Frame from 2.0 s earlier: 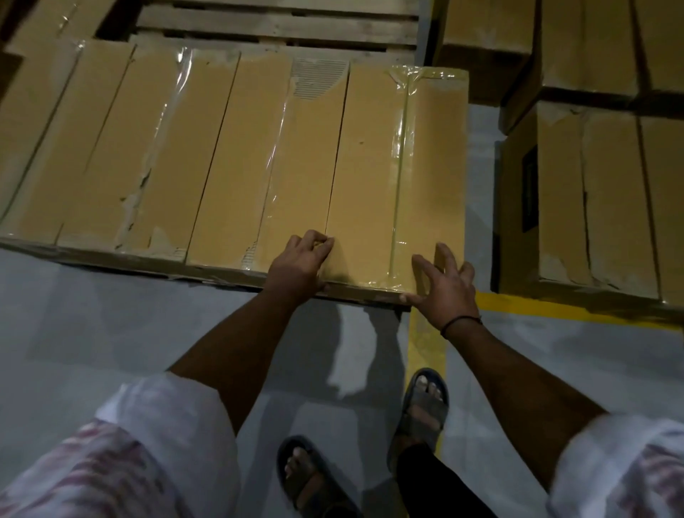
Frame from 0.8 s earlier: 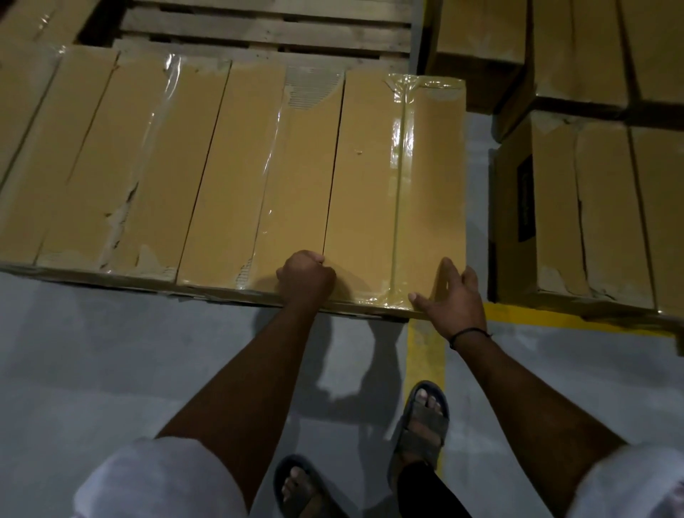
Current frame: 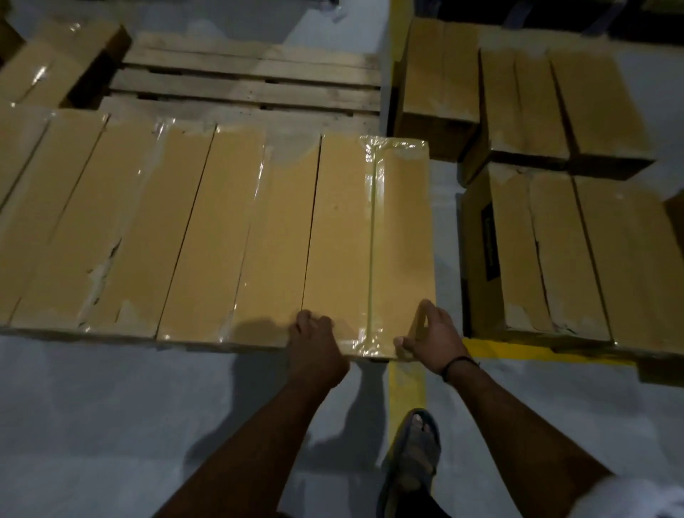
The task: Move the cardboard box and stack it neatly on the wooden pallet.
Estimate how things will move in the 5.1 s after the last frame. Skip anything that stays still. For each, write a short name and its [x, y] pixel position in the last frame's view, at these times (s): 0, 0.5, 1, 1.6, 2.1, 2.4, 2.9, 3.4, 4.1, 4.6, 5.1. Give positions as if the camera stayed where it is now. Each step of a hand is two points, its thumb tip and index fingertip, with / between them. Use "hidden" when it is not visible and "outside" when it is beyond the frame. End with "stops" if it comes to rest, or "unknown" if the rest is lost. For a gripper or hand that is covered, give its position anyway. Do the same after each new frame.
cardboard box with yellow-green tape: [372, 244] [376, 237] [374, 231] [369, 232] [366, 232] [361, 230] [364, 117] stops
left hand: [336, 354]/[330, 324] [355, 276]/[323, 238] [357, 278]/[322, 236] [351, 281]/[317, 237] [351, 279]/[316, 236] [349, 274]/[310, 231] [349, 264]/[318, 225] [442, 218]/[398, 168] outside outside outside
right hand: [396, 339]/[426, 301] [434, 243]/[449, 254] [415, 253]/[425, 250] [407, 254]/[421, 248] [409, 253]/[430, 243] [399, 250]/[422, 236] [389, 240]/[416, 222] [454, 161]/[459, 164] outside outside outside

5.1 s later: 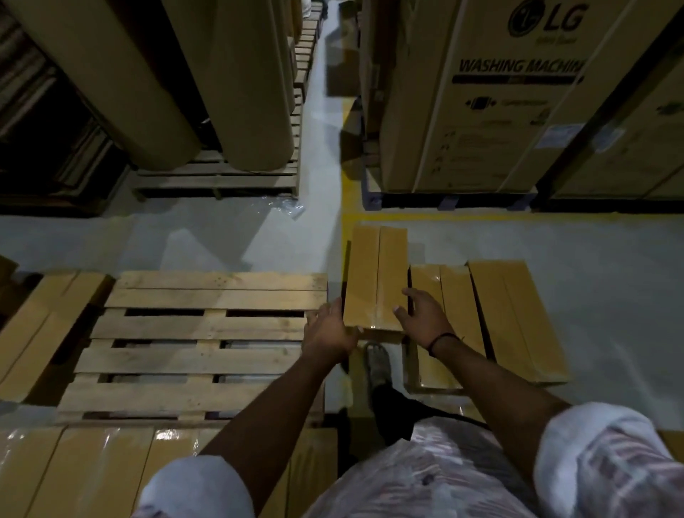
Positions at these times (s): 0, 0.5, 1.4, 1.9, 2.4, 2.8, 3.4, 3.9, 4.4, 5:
long cardboard box with clear tape: [377, 280] [377, 280] [377, 280] [375, 246] [334, 170] [272, 144] [203, 196] [232, 239] [283, 240] [283, 261]
left hand: [361, 326]/[339, 298] [369, 232]/[348, 212] [366, 220]/[357, 211] [361, 235]/[358, 225] [326, 139]/[308, 153] [264, 121]/[246, 138] [182, 162]/[174, 193] [212, 195]/[237, 222] [281, 185]/[313, 212] [277, 208]/[311, 236]
right hand: [395, 308]/[404, 292] [396, 217]/[401, 211] [382, 221]/[391, 216] [379, 229]/[388, 223] [330, 140]/[333, 136] [264, 116]/[263, 111] [185, 154]/[173, 157] [214, 188]/[195, 207] [278, 178]/[262, 206] [277, 202]/[259, 231]

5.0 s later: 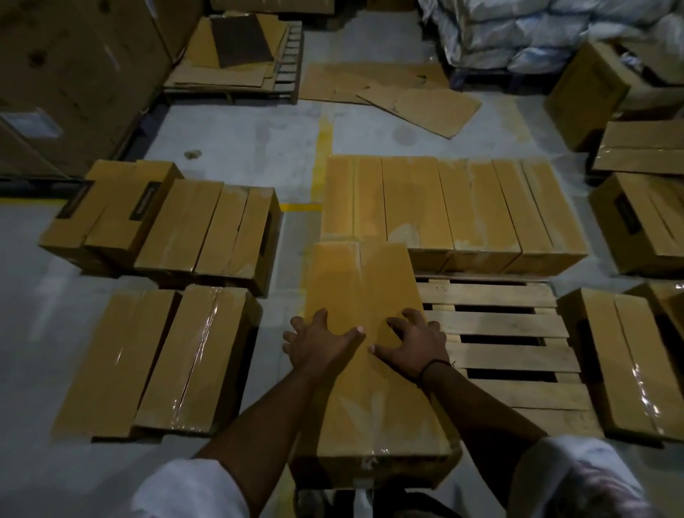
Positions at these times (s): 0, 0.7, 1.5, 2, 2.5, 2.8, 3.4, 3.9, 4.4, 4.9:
long cardboard box with clear tape: [367, 347] [349, 326] [354, 326] [354, 325] [355, 323] stops
left hand: [364, 327]/[323, 312] [344, 308]/[317, 296] [346, 336]/[330, 312] [337, 396]/[336, 352] [323, 398]/[339, 360] [322, 398]/[339, 362] [337, 395]/[326, 345] [335, 391]/[324, 345] stops
right hand: [368, 348]/[388, 323] [347, 318]/[368, 302] [361, 331]/[374, 311] [363, 389]/[368, 352] [366, 400]/[373, 359] [368, 400]/[372, 361] [367, 387]/[383, 343] stops

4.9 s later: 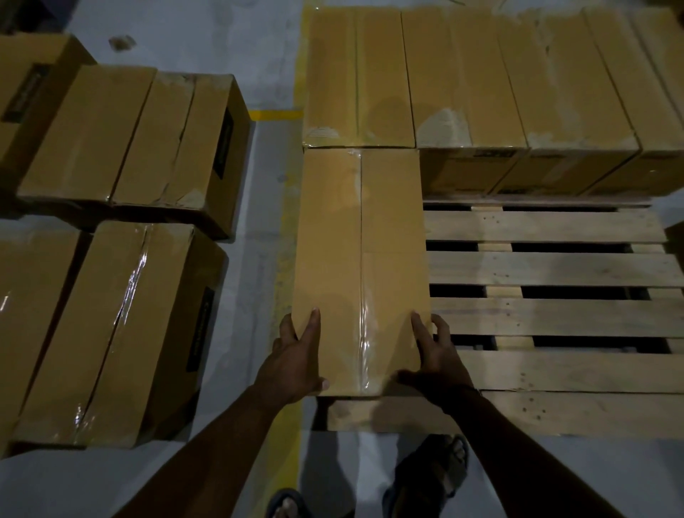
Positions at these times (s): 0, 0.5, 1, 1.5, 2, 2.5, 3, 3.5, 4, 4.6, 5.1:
cardboard box with wide shiny tape: [118, 332] [118, 332] [118, 332] [118, 332] [118, 332] [118, 332] [118, 332] [119, 316] [114, 326] [66, 304] [199, 234]
left hand: [331, 385]/[312, 304] [330, 386]/[310, 309] [331, 402]/[311, 310] [323, 397]/[279, 322] [102, 469]/[66, 404] [76, 431]/[53, 391] [57, 345]/[45, 325] [65, 354]/[50, 322] [70, 353]/[60, 320] outside [132, 250]/[53, 165]
right hand: [390, 377]/[417, 311] [392, 374]/[410, 314] [374, 398]/[408, 316] [359, 383]/[399, 326] [121, 415]/[175, 342] [93, 416]/[143, 363] [99, 354]/[128, 314] [123, 362]/[143, 336] [104, 344]/[148, 319] [55, 273]/[116, 251] [195, 212]/[249, 177]

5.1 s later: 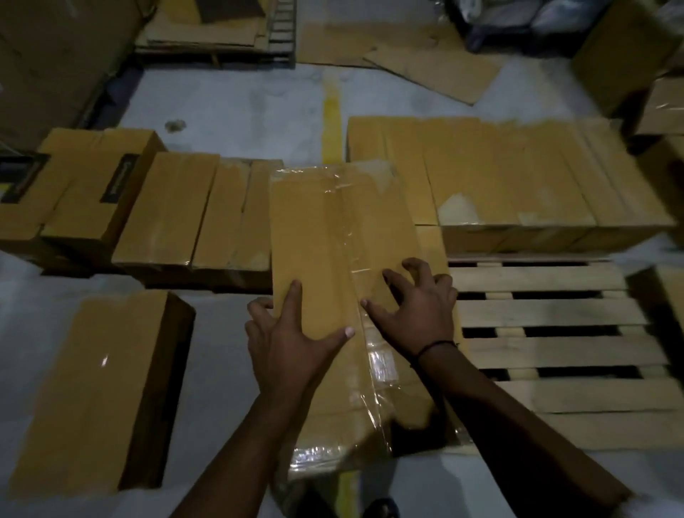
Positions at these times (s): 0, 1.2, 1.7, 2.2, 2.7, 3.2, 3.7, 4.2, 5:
cardboard box with wide shiny tape: [358, 310] [558, 334] [511, 325] [509, 322] [511, 323] [509, 319] [505, 317] [496, 319] [493, 318]
left hand: [354, 326]/[296, 278] [587, 351]/[540, 318] [524, 351]/[499, 321] [519, 409]/[489, 358] [486, 425]/[490, 376] [481, 412]/[486, 371] [503, 385]/[473, 344] [499, 305]/[466, 271] [491, 300]/[463, 269]
right hand: [366, 300]/[386, 276] [585, 334]/[593, 316] [535, 329]/[539, 310] [544, 388]/[544, 351] [552, 420]/[553, 381] [547, 401]/[571, 369] [541, 365]/[559, 340] [522, 303]/[546, 283] [521, 281]/[541, 267]

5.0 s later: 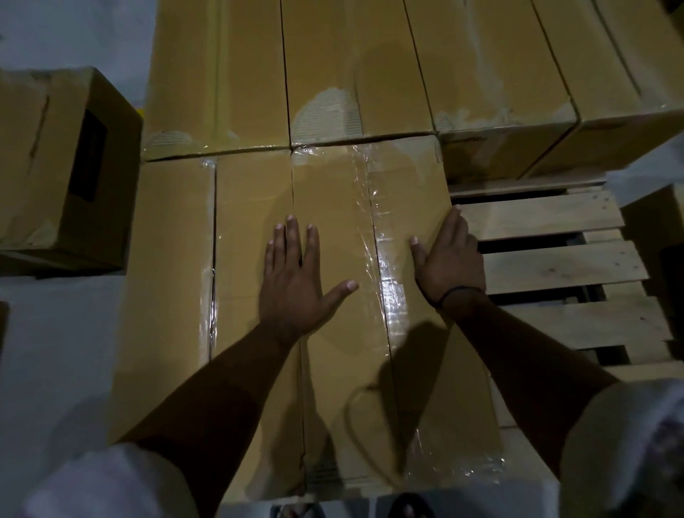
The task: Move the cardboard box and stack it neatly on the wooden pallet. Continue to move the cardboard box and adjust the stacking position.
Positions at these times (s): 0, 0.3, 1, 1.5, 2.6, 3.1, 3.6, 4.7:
cardboard box with wide shiny tape: [385, 299] [383, 297] [383, 297] [381, 281] [381, 281] hidden hidden hidden
left hand: [353, 279]/[308, 225] [357, 344]/[319, 289] [356, 394]/[325, 343] outside unknown
right hand: [415, 237]/[456, 209] [409, 337]/[443, 296] [425, 405]/[451, 356] outside unknown

